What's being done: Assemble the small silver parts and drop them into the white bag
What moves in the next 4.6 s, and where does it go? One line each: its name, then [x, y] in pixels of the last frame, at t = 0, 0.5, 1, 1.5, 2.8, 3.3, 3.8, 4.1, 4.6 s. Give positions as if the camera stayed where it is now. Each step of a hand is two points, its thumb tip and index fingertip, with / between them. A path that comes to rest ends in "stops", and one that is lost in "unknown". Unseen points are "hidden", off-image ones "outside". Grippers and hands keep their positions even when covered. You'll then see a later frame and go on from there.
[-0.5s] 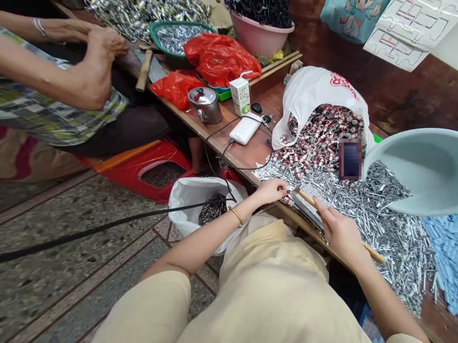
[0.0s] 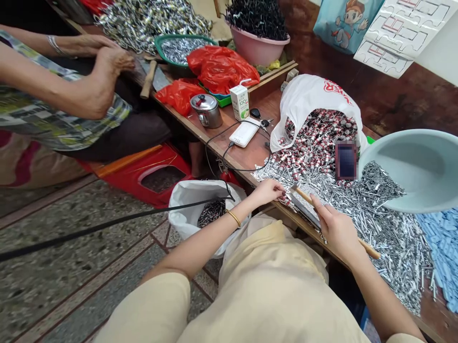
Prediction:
small hammer with wooden handle: [335, 222] [336, 221] [343, 216] stops
small red and silver metal assembly: [286, 195] [286, 197] [297, 194] [301, 200] [300, 200] [302, 198] [308, 206] [309, 202] [288, 196]
left hand: [280, 194]/[285, 195] [280, 194]/[285, 193] [294, 191]/[296, 194] [300, 198]/[301, 197] [299, 201]/[299, 199] [299, 198]/[300, 200] [304, 203]/[306, 208] [308, 203]/[309, 203] [290, 193]/[285, 193]
right hand: [318, 215]/[308, 198] [322, 213]/[313, 198] [356, 204]/[351, 201] [358, 204]/[354, 204] [308, 202]/[302, 200] [306, 202]/[305, 197] [315, 206]/[308, 202] [315, 206]/[309, 201] [357, 200]/[353, 201]

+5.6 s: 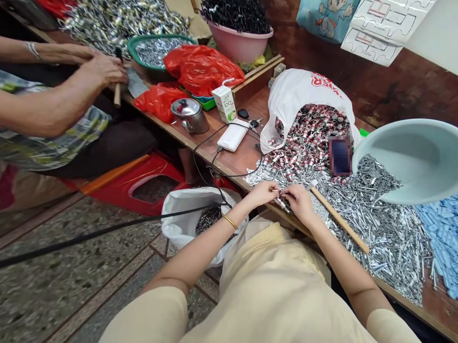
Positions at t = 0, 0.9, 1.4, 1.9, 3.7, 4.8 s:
small hammer with wooden handle: [339, 219] [339, 219] [336, 217] [331, 225] [338, 230] [338, 230]
right hand: [285, 194]/[280, 197] [293, 193]/[292, 189] [321, 208]/[316, 199] [310, 216]/[300, 198] [357, 211]/[358, 214] [351, 200]/[349, 202]

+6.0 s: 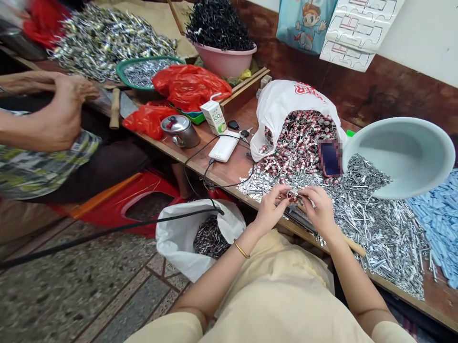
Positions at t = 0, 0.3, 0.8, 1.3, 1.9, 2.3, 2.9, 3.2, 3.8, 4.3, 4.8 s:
small red and silver metal assembly: [291, 195] [292, 197] [294, 200] [297, 205] [297, 207] [292, 213] [275, 207] stops
left hand: [292, 199]/[293, 191] [290, 197]/[291, 195] [289, 199]/[294, 198] [292, 205]/[297, 204] [289, 206]/[300, 204] [291, 210]/[294, 211] [276, 202]/[274, 204] [277, 202]/[273, 205] [272, 199]/[273, 202] stops
right hand: [302, 195]/[295, 195] [304, 196]/[299, 196] [305, 200]/[298, 200] [305, 204]/[299, 206] [303, 207]/[299, 204] [297, 214]/[295, 213] [329, 195]/[332, 201] [326, 197]/[325, 198] [292, 199]/[294, 202] [278, 197]/[276, 201] [279, 197]/[279, 194]

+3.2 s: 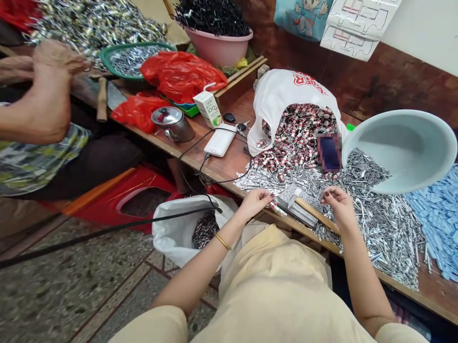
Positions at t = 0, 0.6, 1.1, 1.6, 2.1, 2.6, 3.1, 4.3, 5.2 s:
small red and silver metal assembly: [274, 204] [274, 202] [273, 202] [274, 202] [274, 201] [275, 203] [273, 202] [276, 204] [288, 198]
left hand: [275, 199]/[271, 201] [270, 196]/[271, 198] [268, 195]/[271, 199] [268, 195]/[271, 199] [268, 196]/[271, 199] [269, 196]/[271, 198] [268, 197]/[273, 199] [270, 197]/[275, 200] [280, 198]/[287, 196]
right hand: [325, 193]/[324, 194] [290, 196]/[292, 198] [276, 193]/[274, 197] [278, 193]/[278, 190] [276, 192]/[278, 190] [317, 214]/[315, 213] [301, 216]/[292, 203] [305, 216]/[296, 203] [341, 204]/[337, 198]

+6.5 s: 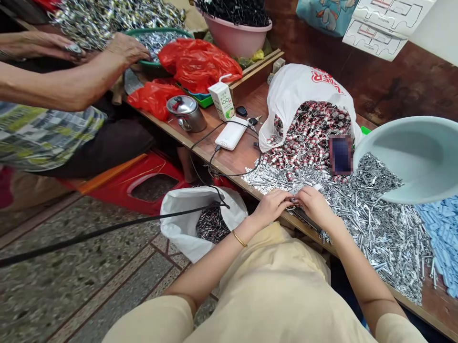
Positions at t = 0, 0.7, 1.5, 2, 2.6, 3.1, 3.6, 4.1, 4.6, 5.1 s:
small hammer with wooden handle: [339, 226] [339, 226] [339, 226] [339, 226] [339, 226] [339, 226] [339, 226] [329, 227] stops
small red and silver metal assembly: [293, 200] [303, 205] [281, 200] [279, 200] [279, 198] [279, 201] [282, 201] [280, 199] [280, 200] hidden
left hand: [291, 202]/[293, 201] [298, 205]/[303, 207] [281, 197]/[279, 197] [278, 196]/[274, 198] stops
right hand: [298, 199]/[295, 204] [308, 206]/[302, 200] [350, 196]/[349, 201] [329, 199]/[325, 197] [285, 194]/[281, 196] [284, 195]/[283, 186] [323, 213]/[327, 210] [313, 221]/[303, 205] stops

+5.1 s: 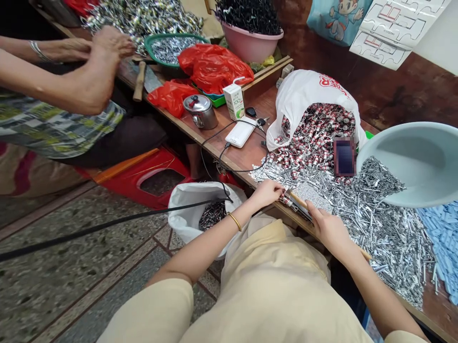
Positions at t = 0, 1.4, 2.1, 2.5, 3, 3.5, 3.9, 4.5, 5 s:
small hammer with wooden handle: [329, 224] [340, 219] stops
small red and silver metal assembly: hidden [299, 200] [298, 199] [299, 199] [300, 200] [305, 204] [291, 200] [284, 195] [284, 196]
right hand: [317, 218]/[308, 201] [342, 200]/[344, 204] [304, 198]/[300, 199] [305, 199]/[301, 200] [305, 200]/[301, 198] [309, 206]/[303, 202] [340, 199]/[335, 199] [339, 195]/[335, 194] [290, 191]/[288, 193]

